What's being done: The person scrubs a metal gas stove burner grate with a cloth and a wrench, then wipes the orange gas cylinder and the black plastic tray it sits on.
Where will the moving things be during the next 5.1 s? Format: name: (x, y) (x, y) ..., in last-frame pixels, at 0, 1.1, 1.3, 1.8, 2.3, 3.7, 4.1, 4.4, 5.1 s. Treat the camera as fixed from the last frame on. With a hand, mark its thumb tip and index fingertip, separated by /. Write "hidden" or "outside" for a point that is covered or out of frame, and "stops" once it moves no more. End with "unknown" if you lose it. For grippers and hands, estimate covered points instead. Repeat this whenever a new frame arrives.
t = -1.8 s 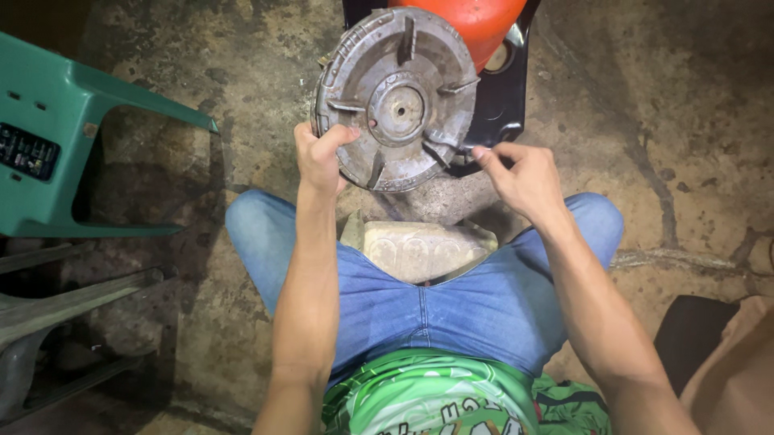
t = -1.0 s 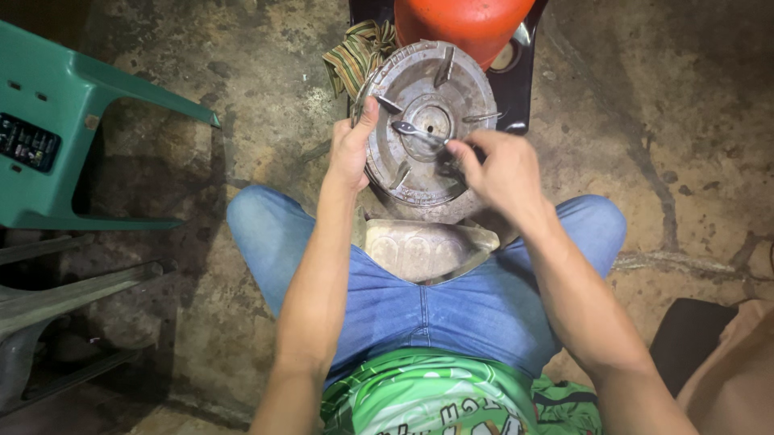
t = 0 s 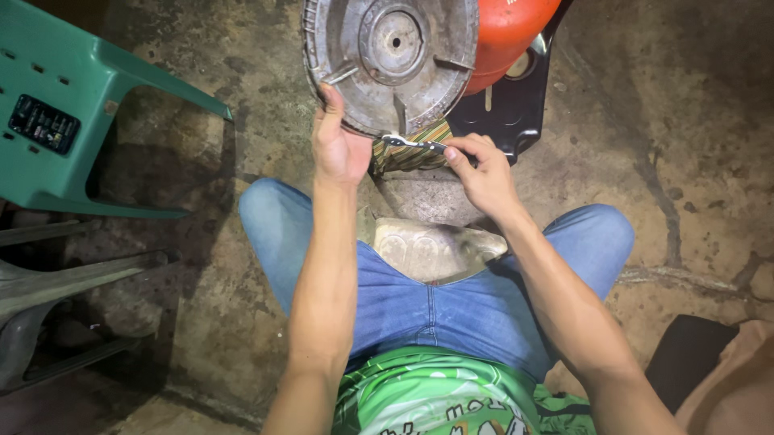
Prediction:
round metal gas stove burner: (392, 48) (354, 49) (343, 48) (337, 50) (344, 52) (353, 54) (353, 52) (350, 50) (356, 53)
black and white toothbrush: (429, 146) (408, 148) (410, 142) (403, 144) (416, 157) (449, 136) (424, 159) (431, 153) (443, 144)
left hand: (328, 88)/(350, 60) (300, 98)/(321, 68) (294, 98)/(312, 68) (290, 99)/(310, 69) (286, 102)/(307, 71) (285, 102)/(304, 72) (284, 96)/(303, 67) (279, 95)/(300, 66) (285, 100)/(305, 68)
right hand: (445, 154)/(443, 147) (423, 153)/(426, 155) (423, 150)/(427, 153) (419, 154)/(423, 159) (430, 164)/(431, 164) (456, 144)/(455, 147) (439, 169)/(440, 172) (447, 165)/(448, 178) (457, 160)/(449, 177)

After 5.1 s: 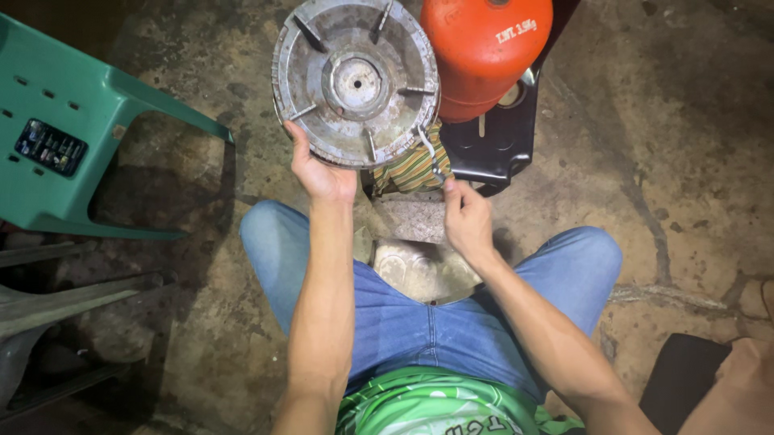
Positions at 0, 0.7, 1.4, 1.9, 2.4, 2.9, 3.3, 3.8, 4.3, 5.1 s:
round metal gas stove burner: (356, 83) (401, 131) (411, 173) (414, 179) (414, 186) (410, 189) (410, 190) (407, 191) (407, 190) (415, 189)
black and white toothbrush: (437, 167) (483, 113) (448, 113) (459, 130) (466, 146) (474, 141) (463, 145) (479, 147) (483, 157) (478, 149)
left hand: (288, 125)/(307, 97) (333, 124)/(356, 125) (377, 139)/(378, 158) (393, 149)/(388, 166) (402, 159)/(384, 173) (399, 161)/(386, 172) (396, 163)/(383, 175) (393, 163)/(383, 175) (392, 163)/(381, 176) (401, 162)/(391, 172)
right hand: (450, 182)/(443, 198) (502, 125)/(508, 125) (466, 116)/(482, 110) (474, 135)/(481, 129) (476, 151)/(487, 148) (488, 144)/(498, 144) (477, 153)/(489, 151) (493, 149)/(503, 150) stops

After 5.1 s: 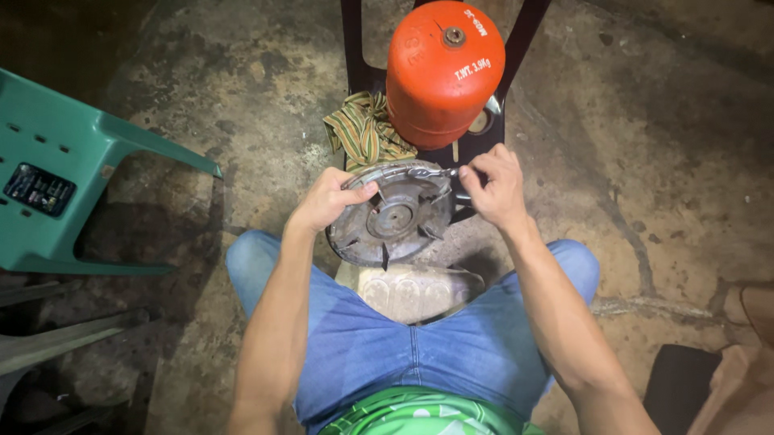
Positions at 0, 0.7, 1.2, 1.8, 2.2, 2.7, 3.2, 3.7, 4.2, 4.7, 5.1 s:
round metal gas stove burner: (391, 214) (373, 158) (379, 159) (382, 158) (380, 178) (377, 164) (299, 150) (281, 144) (307, 125) (309, 142) (321, 145)
black and white toothbrush: (449, 173) (420, 166) (423, 165) (436, 151) (451, 145) (462, 137) (411, 154) (416, 163) (285, 123) (380, 152) (367, 159)
striped green and yellow cloth: (365, 129) (365, 129) (365, 129) (365, 129) (365, 129) (367, 157) (369, 176) (360, 176) (312, 164) (337, 181) (336, 199)
left hand: (375, 189)/(368, 199) (367, 187)/(360, 170) (385, 190)/(366, 162) (381, 195)/(368, 174) (373, 218)/(387, 200) (370, 235)/(327, 173) (244, 179)/(252, 163) (240, 165)/(252, 167) (285, 170)/(287, 169) (238, 168)/(258, 145) (248, 165)/(271, 144)
right hand: (464, 174)/(472, 174) (433, 169)/(441, 184) (439, 175)/(441, 179) (450, 158)/(448, 166) (460, 141)/(436, 164) (439, 169)/(430, 160) (392, 168)/(399, 153) (407, 181)/(400, 183) (292, 142)/(290, 115) (377, 173)/(383, 141) (377, 177)/(369, 148)

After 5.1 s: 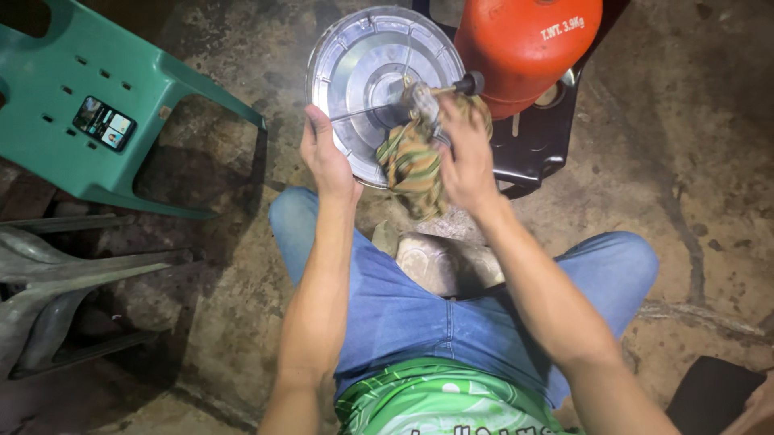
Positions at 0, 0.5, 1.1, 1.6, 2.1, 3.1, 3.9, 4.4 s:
round metal gas stove burner: (385, 97) (403, 115) (389, 136) (573, 102) (708, 119) (636, 107) (602, 106) (587, 114)
black and white toothbrush: (433, 118) (519, 130) (588, 130) (633, 151) (723, 188) (665, 157) (608, 151) (592, 172)
striped green and yellow cloth: (421, 157) (452, 177) (538, 175) (557, 222) (660, 199) (626, 172) (576, 168) (564, 177)
orange gas cylinder: (526, 46) (526, 46) (526, 46) (526, 46) (595, 21) (578, 11) (562, 14) (553, 16)
left hand: (308, 111)/(331, 90) (342, 124)/(354, 138) (320, 122)/(338, 129) (477, 96)/(486, 90) (612, 17)/outside (595, 14)/outside unknown
right hand: (441, 139)/(438, 106) (496, 146)/(494, 142) (568, 138)/(550, 137) (602, 170)/(597, 178) (689, 186)/(680, 184) (637, 162)/(630, 160) (583, 154)/(580, 157) (578, 168)/(568, 173)

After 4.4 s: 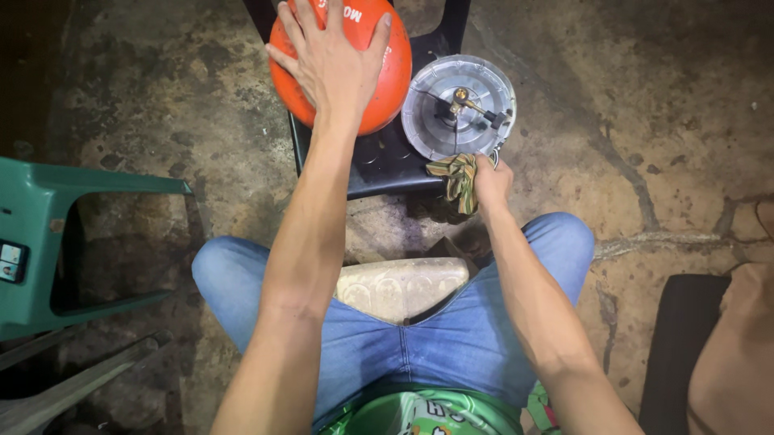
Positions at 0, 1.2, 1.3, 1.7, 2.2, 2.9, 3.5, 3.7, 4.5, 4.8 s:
black and white toothbrush: (496, 155) (545, 144) (547, 98) (541, 77) (507, 61) (472, 45) (421, 65) (421, 74) (429, 78) (417, 75)
striped green and yellow cloth: (456, 179) (476, 162) (459, 140) (437, 127) stops
orange gas cylinder: (341, 60) (343, 60) (343, 60) (341, 60) (345, 64) (317, 96) (315, 119) (312, 123) (337, 138) (338, 136)
right hand: (480, 155)/(476, 161) (524, 140)/(506, 136) (515, 88)/(511, 97) (501, 73)/(505, 103) (700, 388)/(624, 395) (456, 30)/(426, 43) (402, 64)/(396, 58) (400, 74)/(402, 64) (409, 77)/(396, 79) (395, 76)/(385, 82)

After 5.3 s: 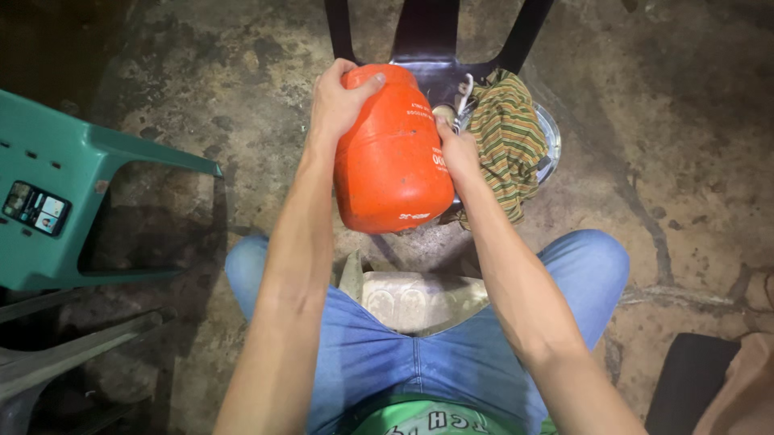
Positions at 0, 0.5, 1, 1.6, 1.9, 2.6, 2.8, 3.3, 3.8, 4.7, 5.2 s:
black and white toothbrush: (460, 118) (474, 167) (502, 224) (502, 243) (501, 243) (502, 229) (498, 201) (474, 175) (482, 161) (478, 170) (505, 174)
orange gas cylinder: (392, 150) (399, 171) (423, 219) (423, 235) (424, 236) (424, 232) (428, 235) (428, 237) (428, 241) (429, 243) (435, 233)
left hand: (379, 80)/(359, 77) (384, 92)/(367, 97) (421, 151)/(399, 146) (425, 166)/(407, 164) (425, 164)/(406, 162) (428, 161)/(406, 159) (428, 156)/(413, 160) (414, 146)/(408, 162) (409, 147)/(406, 164) (416, 149)/(409, 162) (361, 169)/(372, 174)
right hand: (441, 120)/(436, 130) (455, 167)/(438, 170) (481, 221)/(463, 220) (482, 239)/(469, 241) (480, 241)/(466, 242) (485, 227)/(475, 229) (486, 199)/(483, 199) (480, 164)/(486, 181) (489, 156)/(493, 168) (493, 158)/(496, 174) (488, 169)/(470, 179)

